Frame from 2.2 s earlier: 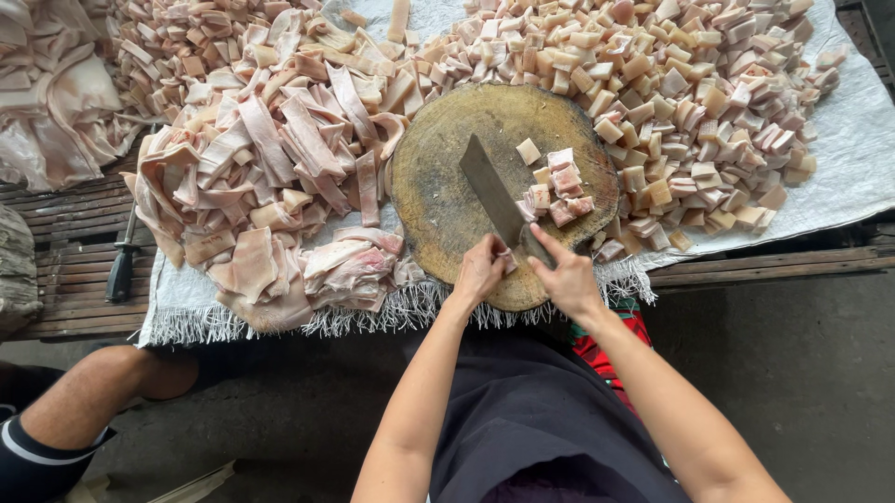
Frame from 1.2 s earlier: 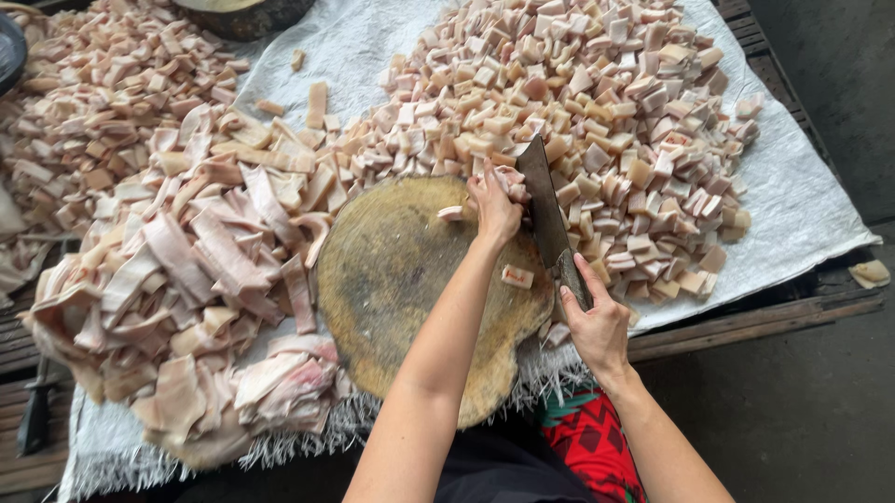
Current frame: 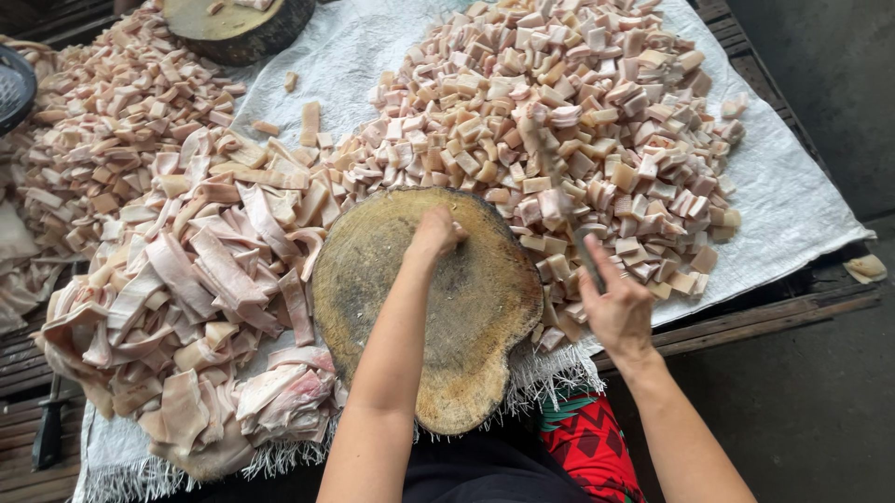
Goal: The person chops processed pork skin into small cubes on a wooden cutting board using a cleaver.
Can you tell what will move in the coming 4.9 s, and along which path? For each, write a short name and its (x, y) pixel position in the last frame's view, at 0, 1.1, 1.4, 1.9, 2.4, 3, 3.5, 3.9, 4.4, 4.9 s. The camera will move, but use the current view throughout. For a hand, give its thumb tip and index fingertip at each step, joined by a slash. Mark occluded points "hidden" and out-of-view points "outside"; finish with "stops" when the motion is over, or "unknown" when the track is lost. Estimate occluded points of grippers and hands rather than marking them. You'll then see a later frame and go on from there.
steel cleaver: (562, 196) (438, 287) (451, 282) (453, 279) stops
long pink pork skin strip: hidden hidden hidden hidden hidden (328, 347) (328, 347) (328, 347) (328, 347) (302, 320)
red-streaked pork skin strip: hidden hidden hidden (250, 332) (356, 342) stops
flat tan pork skin strip: hidden hidden hidden (317, 308) (431, 282) stops
left hand: (463, 231)/(450, 229) (328, 291)/(288, 281) (322, 278)/(293, 267) (294, 311)/(287, 288) (336, 273)/(322, 259) (313, 280)/(315, 273) (318, 314)/(301, 295) (302, 308)/(298, 294) (299, 303)/(306, 276) (297, 330)/(301, 319)
right hand: (580, 273)/(593, 236) (477, 355)/(475, 307) (485, 349)/(487, 300) (487, 343)/(492, 294) (489, 345)/(493, 295) (493, 345)/(500, 296) (492, 345)/(498, 296) (490, 349)/(498, 299) (491, 346)/(499, 294) (492, 342)/(500, 292)

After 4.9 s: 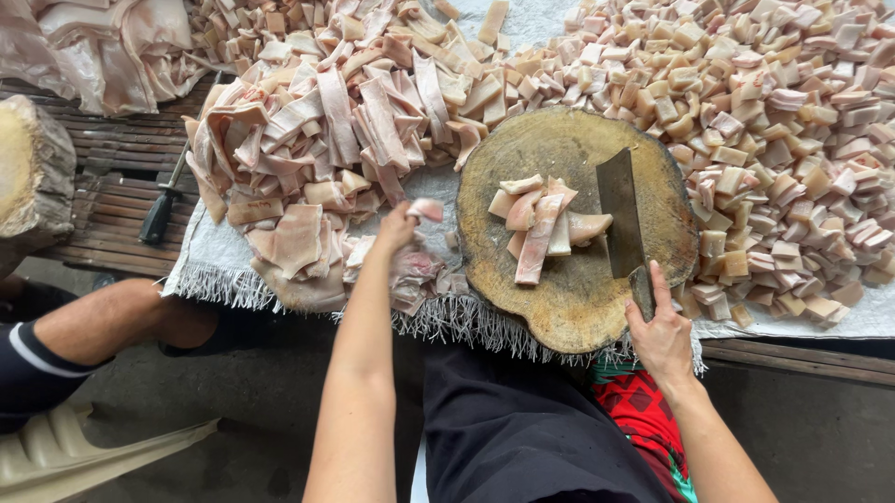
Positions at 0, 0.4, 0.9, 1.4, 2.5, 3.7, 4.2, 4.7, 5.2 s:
steel cleaver: (622, 226) (619, 226) (608, 229) (705, 264) (707, 268) (701, 219) (658, 241) (693, 203) (655, 239)
long pink pork skin strip: (424, 211) (385, 199) (474, 217) (631, 252) (626, 254) (603, 258) (593, 260) (603, 257) (608, 256)
left hand: (415, 218)/(419, 210) (387, 192)/(399, 171) (499, 223)/(480, 188) (604, 250)/(620, 229) (592, 269)/(578, 256) (562, 258)/(562, 255) (560, 259)/(557, 255) (574, 257)/(571, 253) (577, 260)/(578, 254)
right hand: (629, 303)/(660, 260) (622, 301)/(652, 258) (612, 309)/(637, 271) (695, 346)/(729, 309) (698, 346)/(729, 310) (698, 313)/(735, 276) (665, 319)/(688, 284) (681, 316)/(719, 286) (663, 326)/(684, 290)

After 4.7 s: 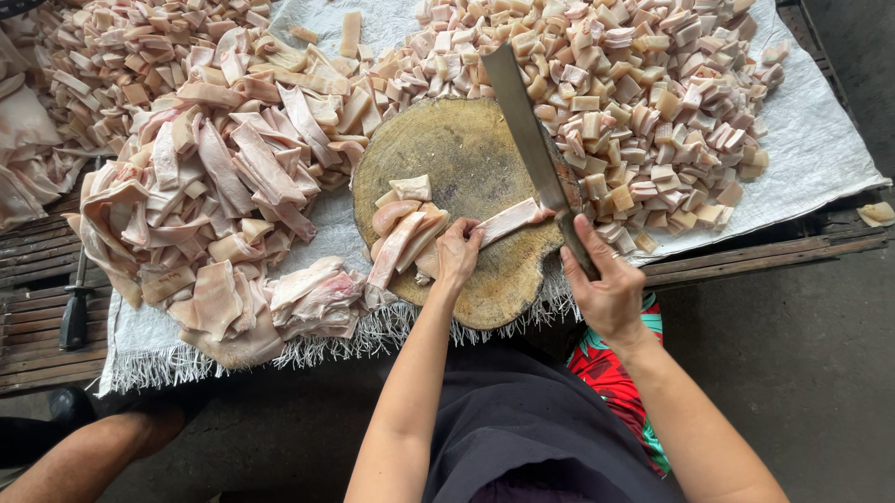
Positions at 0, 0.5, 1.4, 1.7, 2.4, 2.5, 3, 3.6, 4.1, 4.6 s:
steel cleaver: (536, 151) (528, 192) (514, 172) (498, 209) (578, 190) (572, 187) (543, 216) (555, 205) (545, 186) (517, 195)
red-streaked pork skin strip: (393, 251) (393, 251) (393, 251) (393, 251) (393, 251) (393, 251) (401, 247) (470, 208) (497, 232) (496, 233)
small heap of pork skin cubes: hidden hidden hidden (536, 206) (536, 206) (536, 206) (545, 198) (556, 188) stops
left hand: (480, 229)/(479, 227) (485, 231)/(486, 225) (492, 227)/(490, 227) (491, 233)/(485, 229) (506, 207)/(505, 174) (442, 214)/(436, 183) (404, 275)/(376, 261) (451, 234)/(453, 224) (466, 240)/(460, 234) (461, 244)/(458, 238)
right hand: (562, 255)/(579, 218) (560, 268)/(567, 229) (547, 268)/(559, 230) (538, 277)/(540, 240) (590, 270)/(608, 237) (587, 268)/(604, 234) (572, 288)/(578, 249) (572, 288)/(587, 249) (565, 259)/(580, 251) (546, 254)/(562, 251)

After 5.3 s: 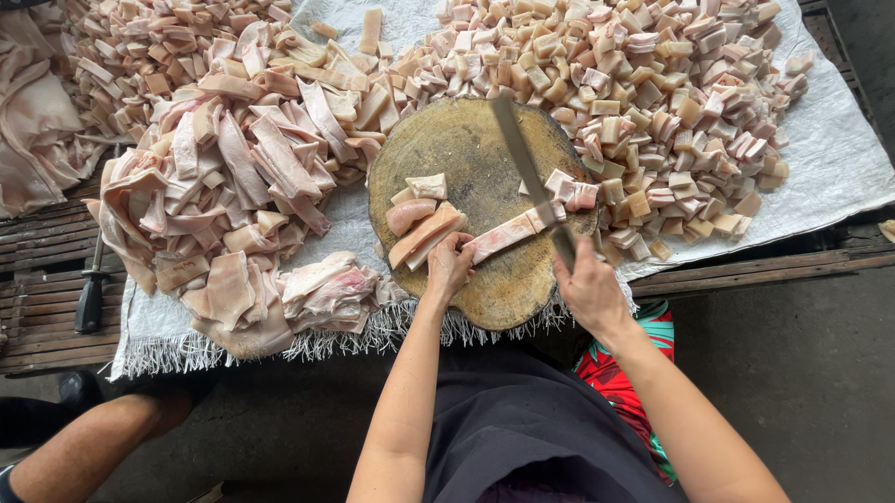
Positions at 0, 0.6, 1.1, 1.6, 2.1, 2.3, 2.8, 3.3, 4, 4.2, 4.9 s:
steel cleaver: (529, 175) (531, 151) (532, 163) (527, 198) (541, 134) (519, 209) (514, 173) (527, 195) (547, 218) (552, 214) (524, 212)
peach-colored pork skin strip: (422, 233) (422, 233) (422, 233) (422, 233) (422, 233) (422, 233) (422, 233) (422, 233) (433, 211) (498, 207) (498, 231)
left hand: (472, 244)/(471, 240) (479, 237)/(478, 234) (486, 231)/(486, 228) (481, 228)/(479, 223) (491, 229)/(491, 227) (492, 228)/(489, 225) (493, 228)/(490, 227) (471, 229)/(468, 214) (428, 229)/(432, 224) (479, 223)/(484, 223) (470, 240)/(468, 238)
right hand: (556, 256)/(571, 249) (559, 254)/(572, 243) (561, 247)/(574, 234) (560, 261)/(576, 252) (567, 250)/(582, 238) (552, 270)/(567, 263) (545, 268)/(557, 256) (558, 279)/(572, 268) (575, 283)/(591, 271) (571, 281)/(589, 266) (546, 274)/(564, 269)

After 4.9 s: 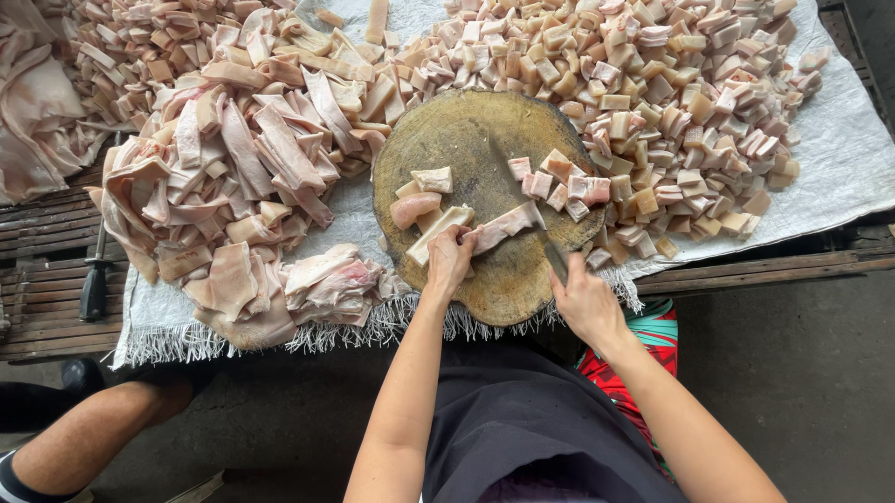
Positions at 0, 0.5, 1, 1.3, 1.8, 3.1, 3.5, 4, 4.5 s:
steel cleaver: (529, 207) (553, 127) (538, 182) (513, 213) (518, 171) (553, 175) (552, 201) (523, 205) (518, 157)
cream-colored pork skin strip: (438, 235) (438, 235) (438, 235) (438, 235) (438, 235) (444, 227) (499, 217) stops
small heap of pork skin cubes: (561, 183) (561, 183) (561, 183) (561, 183) (561, 183) (576, 164) (565, 167) stops
left hand: (473, 235)/(471, 232) (479, 233)/(475, 230) (486, 230)/(484, 226) (489, 229)/(486, 222) (490, 228)/(488, 224) (429, 237)/(424, 233) (483, 224)/(478, 221) stops
right hand: (550, 270)/(567, 266) (578, 247)/(593, 238) (569, 264)/(585, 254) (545, 279)/(563, 269) (549, 278)/(563, 266) (584, 245)/(598, 239) (576, 270)/(591, 254) (552, 271)/(570, 265) (553, 259)/(568, 248)

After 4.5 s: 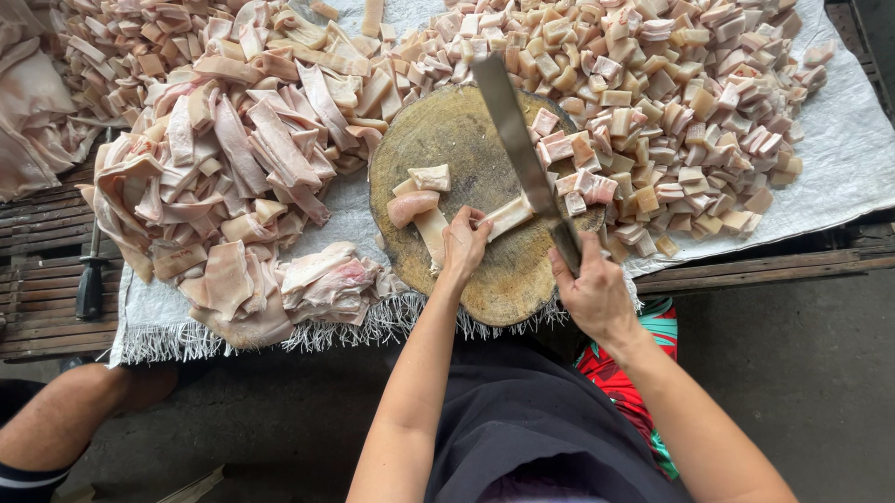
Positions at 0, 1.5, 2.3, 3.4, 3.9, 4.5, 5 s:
steel cleaver: (520, 154) (517, 257) (543, 208) (506, 187) (506, 150) (520, 191) (589, 184)
curled pink pork skin piece: (411, 205) (412, 202) (502, 211) (501, 219) (499, 224) (493, 229) hidden
small heap of pork skin cubes: (572, 165) (572, 165) (572, 165) (572, 165) (572, 165) (572, 165) (547, 159)
left hand: (487, 220)/(482, 220) (400, 228)/(394, 195) (489, 219)/(482, 210) (495, 220)/(492, 217) (488, 223)/(481, 204) (499, 236)/(485, 222) (549, 200)/(505, 156)
right hand: (554, 258)/(569, 247) (561, 311)/(574, 300) (567, 277)/(586, 272) (536, 269)/(556, 260) (542, 261)/(559, 248) (548, 263)/(556, 260) (597, 268)/(609, 259)

